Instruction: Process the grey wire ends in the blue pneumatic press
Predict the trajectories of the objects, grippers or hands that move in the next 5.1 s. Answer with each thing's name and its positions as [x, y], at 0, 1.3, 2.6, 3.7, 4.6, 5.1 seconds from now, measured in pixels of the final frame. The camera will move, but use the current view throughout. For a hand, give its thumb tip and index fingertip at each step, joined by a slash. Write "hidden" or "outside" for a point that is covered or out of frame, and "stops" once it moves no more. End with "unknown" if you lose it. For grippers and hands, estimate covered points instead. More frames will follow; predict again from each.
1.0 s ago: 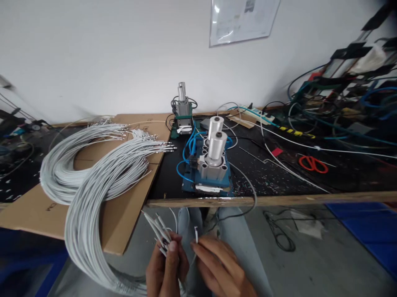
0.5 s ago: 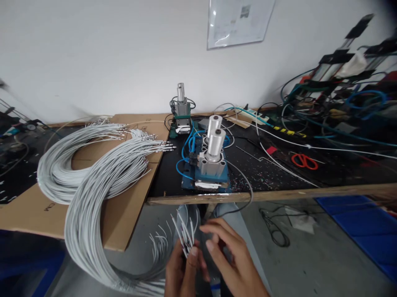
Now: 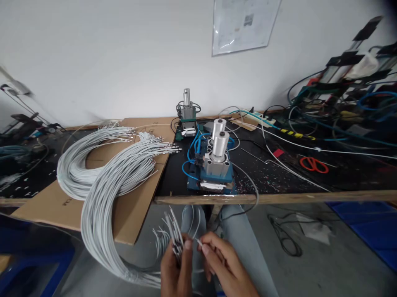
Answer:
bunch of grey wires: [177, 239] [177, 251] [179, 254] [180, 253] [180, 237] [170, 226]
single grey wire: [200, 245] [197, 254] [196, 251] [197, 252] [202, 248] [214, 207]
left hand: [187, 237]/[191, 244] [197, 240]/[193, 255] [193, 241]/[195, 250] [193, 238]/[193, 247] [199, 226]/[195, 236] [184, 211]/[182, 213]
right hand: [204, 240]/[201, 257] [199, 244]/[197, 262] [198, 247]/[189, 254] [198, 249]/[191, 254] [208, 255]/[194, 253] [215, 205]/[209, 198]

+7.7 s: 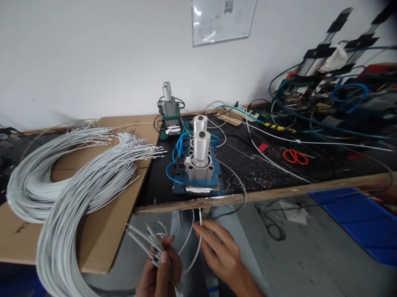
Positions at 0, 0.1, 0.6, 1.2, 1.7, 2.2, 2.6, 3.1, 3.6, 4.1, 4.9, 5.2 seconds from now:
bunch of grey wires: [153, 247] [151, 250] [156, 256] [184, 270] [184, 276] [182, 262] [186, 257] [161, 257] [173, 262] [169, 261] [171, 263] [172, 264]
single grey wire: [201, 230] [200, 238] [200, 252] hidden hidden hidden hidden hidden hidden hidden hidden hidden
single grey wire: hidden hidden hidden hidden hidden hidden hidden [203, 259] [197, 272] [190, 269] stops
left hand: [167, 252]/[169, 238] [165, 252]/[168, 238] [168, 260]/[170, 251] [195, 271]/[199, 277] [195, 270]/[203, 273] [189, 269]/[189, 256] [194, 269]/[197, 251] [176, 255]/[183, 258] [196, 259]/[194, 269] [191, 260]/[192, 270] [192, 254]/[192, 264] [193, 253]/[191, 266]
right hand: [205, 233]/[191, 225] [206, 244]/[190, 237] [212, 258]/[193, 250] [196, 263]/[193, 268] [191, 251]/[194, 268] [193, 261]/[188, 271] [196, 262]/[186, 266] [206, 251]/[200, 262] [195, 264]/[197, 282] [189, 262]/[193, 285] [193, 258]/[189, 276] [193, 260]/[189, 278]

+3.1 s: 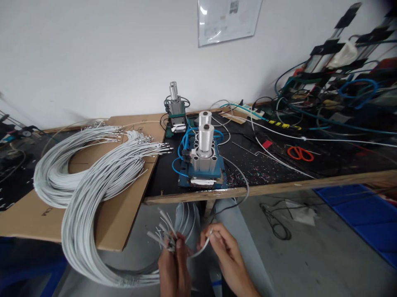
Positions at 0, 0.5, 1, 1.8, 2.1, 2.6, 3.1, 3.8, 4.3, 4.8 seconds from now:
bunch of grey wires: [169, 238] [180, 242] [176, 243] [178, 243] [179, 244] [178, 242] [179, 243] [179, 242] [172, 238] [160, 219]
single grey wire: [207, 241] [202, 251] [195, 250] [196, 247] [197, 248] [197, 247] [196, 246] [197, 246] [196, 249] [205, 205]
left hand: [182, 237]/[188, 241] [200, 239]/[199, 250] [196, 242]/[196, 252] [197, 235]/[197, 247] [198, 234]/[196, 248] [197, 233]/[196, 240] [197, 234]/[197, 247] [195, 232]/[196, 242] [194, 229]/[192, 242] [177, 206]/[175, 202]
right hand: [210, 233]/[204, 244] [200, 244]/[201, 261] [194, 243]/[198, 263] [198, 241]/[194, 257] [198, 242]/[193, 259] [198, 240]/[193, 257] [197, 240]/[192, 256] [198, 240]/[192, 257] [204, 251]/[193, 246] [206, 207]/[200, 198]

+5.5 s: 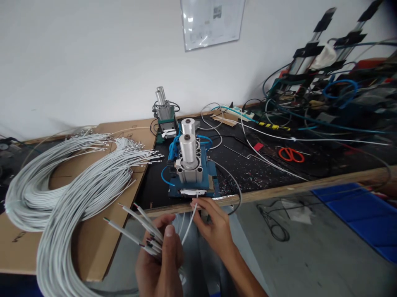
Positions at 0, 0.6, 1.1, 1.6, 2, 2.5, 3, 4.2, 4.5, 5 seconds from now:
bunch of grey wires: [150, 238] [152, 240] [151, 238] [150, 249] [176, 253] [193, 260] [165, 258] [169, 277] [178, 267] [167, 277]
single grey wire: [193, 214] [192, 215] [195, 220] [197, 252] [209, 270] hidden hidden hidden hidden hidden
single grey wire: hidden hidden hidden hidden hidden hidden [200, 267] [193, 287] [196, 292] [191, 285]
left hand: [171, 220]/[172, 216] [174, 223]/[174, 220] [168, 228]/[173, 226] [165, 244]/[170, 249] [187, 253]/[191, 251] [204, 261]/[205, 269] [176, 252]/[185, 258] [182, 257]/[183, 271] [191, 285]/[189, 288] [184, 258]/[190, 271]
right hand: [196, 208]/[190, 202] [196, 207]/[189, 202] [199, 220]/[190, 218] [203, 256]/[185, 257] [247, 268]/[230, 266] [197, 256]/[199, 266] [201, 271]/[207, 294] [197, 259]/[196, 280] [193, 282]/outside [190, 266]/[189, 285]

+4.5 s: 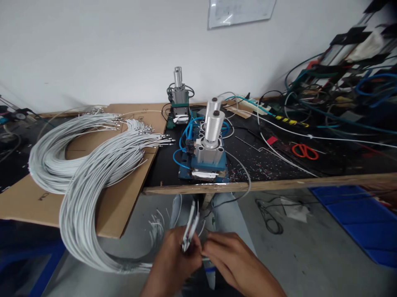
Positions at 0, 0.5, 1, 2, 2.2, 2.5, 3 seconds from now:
bunch of grey wires: [188, 235] [180, 241] [178, 240] [182, 242] [182, 241] [182, 241] [180, 238]
single grey wire: [204, 256] [201, 250] [201, 251] [203, 254] [202, 253] [202, 251] [202, 247]
left hand: [200, 251]/[199, 252] [197, 227]/[199, 239] [194, 226]/[196, 232] [200, 228]/[198, 239] [199, 229]/[197, 239] [198, 228]/[198, 239] [197, 224]/[196, 236]
right hand: [202, 248]/[206, 266] [200, 235]/[197, 251] [199, 236]/[198, 252] [201, 239]/[198, 251] [201, 238]/[197, 249] [201, 236]/[196, 243] [203, 238]/[197, 243]

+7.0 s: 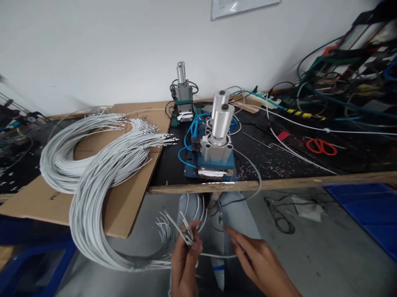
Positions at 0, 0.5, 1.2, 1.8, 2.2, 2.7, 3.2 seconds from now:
bunch of grey wires: [187, 234] [200, 238] [182, 241] [178, 248] stops
single grey wire: hidden hidden [207, 247] [203, 257] [206, 252] [204, 248] [203, 247]
left hand: [195, 237]/[195, 225] [211, 243]/[214, 239] [203, 238]/[202, 245] [203, 250]/[201, 256] [204, 237]/[203, 249] [202, 237]/[203, 248] [202, 236]/[202, 243]
right hand: [236, 239]/[219, 225] [208, 235]/[205, 244] [205, 243]/[206, 258] [205, 254]/[200, 266] [207, 243]/[200, 256] [204, 246]/[195, 255] [204, 245]/[196, 252]

